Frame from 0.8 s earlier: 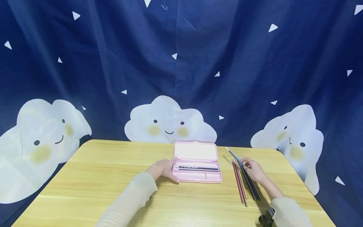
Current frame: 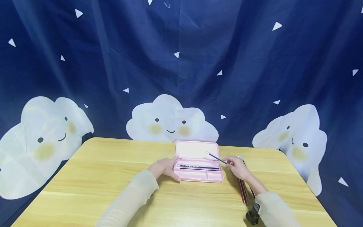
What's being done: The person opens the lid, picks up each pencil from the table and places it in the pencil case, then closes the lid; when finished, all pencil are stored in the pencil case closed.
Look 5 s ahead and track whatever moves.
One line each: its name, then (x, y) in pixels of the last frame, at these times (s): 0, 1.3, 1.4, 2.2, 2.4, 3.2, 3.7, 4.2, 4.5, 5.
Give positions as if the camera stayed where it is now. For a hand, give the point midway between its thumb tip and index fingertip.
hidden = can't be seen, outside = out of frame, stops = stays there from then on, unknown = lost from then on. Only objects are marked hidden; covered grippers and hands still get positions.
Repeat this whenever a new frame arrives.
dark blue pencil: (225, 163) (198, 166) stops
right hand: (225, 164) (198, 165) (197, 165) (197, 166) (197, 166) (199, 164) (214, 163) (231, 165) (238, 167) (245, 172)

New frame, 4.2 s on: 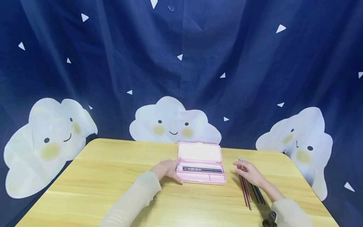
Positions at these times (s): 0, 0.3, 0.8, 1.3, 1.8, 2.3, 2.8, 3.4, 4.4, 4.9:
dark blue pencil: (256, 187) (256, 187) (256, 187) (254, 181) (255, 180) (256, 179) (259, 179) (253, 167) (223, 165) (206, 164)
right hand: (234, 168) (241, 169) (248, 174) (253, 178) (254, 178) (254, 178) (256, 177) (251, 167) (222, 166) (207, 165)

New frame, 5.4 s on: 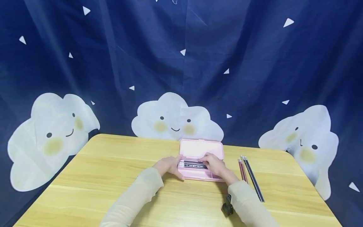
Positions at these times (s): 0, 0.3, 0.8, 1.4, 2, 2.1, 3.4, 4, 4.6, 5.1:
dark blue pencil: (253, 178) (253, 178) (253, 178) (253, 178) (253, 178) (253, 178) (253, 178) (253, 179) (258, 176) (251, 166)
right hand: (200, 163) (201, 164) (202, 164) (203, 165) (205, 164) (206, 164) (248, 168) (253, 175) (256, 175) (249, 167)

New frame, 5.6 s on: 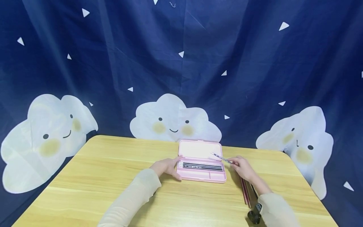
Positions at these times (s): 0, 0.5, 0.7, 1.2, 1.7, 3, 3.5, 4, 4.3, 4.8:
dark blue pencil: (231, 162) (210, 162) (204, 162) (200, 161) stops
right hand: (229, 163) (212, 164) (207, 164) (199, 162) (200, 163) (226, 166) (238, 171) (246, 176) stops

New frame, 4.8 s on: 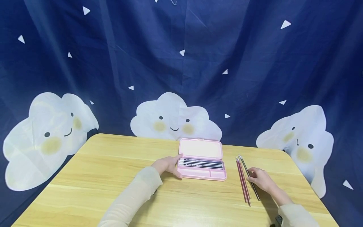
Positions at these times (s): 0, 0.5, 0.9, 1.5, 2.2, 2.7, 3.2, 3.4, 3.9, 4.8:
dark blue pencil: (249, 177) (250, 176) (248, 171) (224, 165) (210, 164) (202, 163) stops
right hand: (248, 176) (249, 176) (246, 171) (226, 168) (207, 166) (202, 168) (203, 168) (205, 168) (218, 167) (239, 170)

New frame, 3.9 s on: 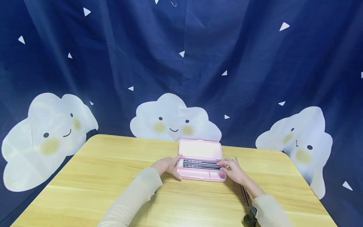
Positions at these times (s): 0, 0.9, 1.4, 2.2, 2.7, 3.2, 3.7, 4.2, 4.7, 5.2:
yellow pencil: (242, 177) (242, 177) (243, 177) (246, 175) (246, 175) (247, 174) (239, 163) (222, 161) (206, 163) (200, 163)
right hand: (218, 168) (238, 171) (243, 174) (245, 174) (247, 176) (247, 174) (239, 165) (222, 163) (208, 166) (201, 166)

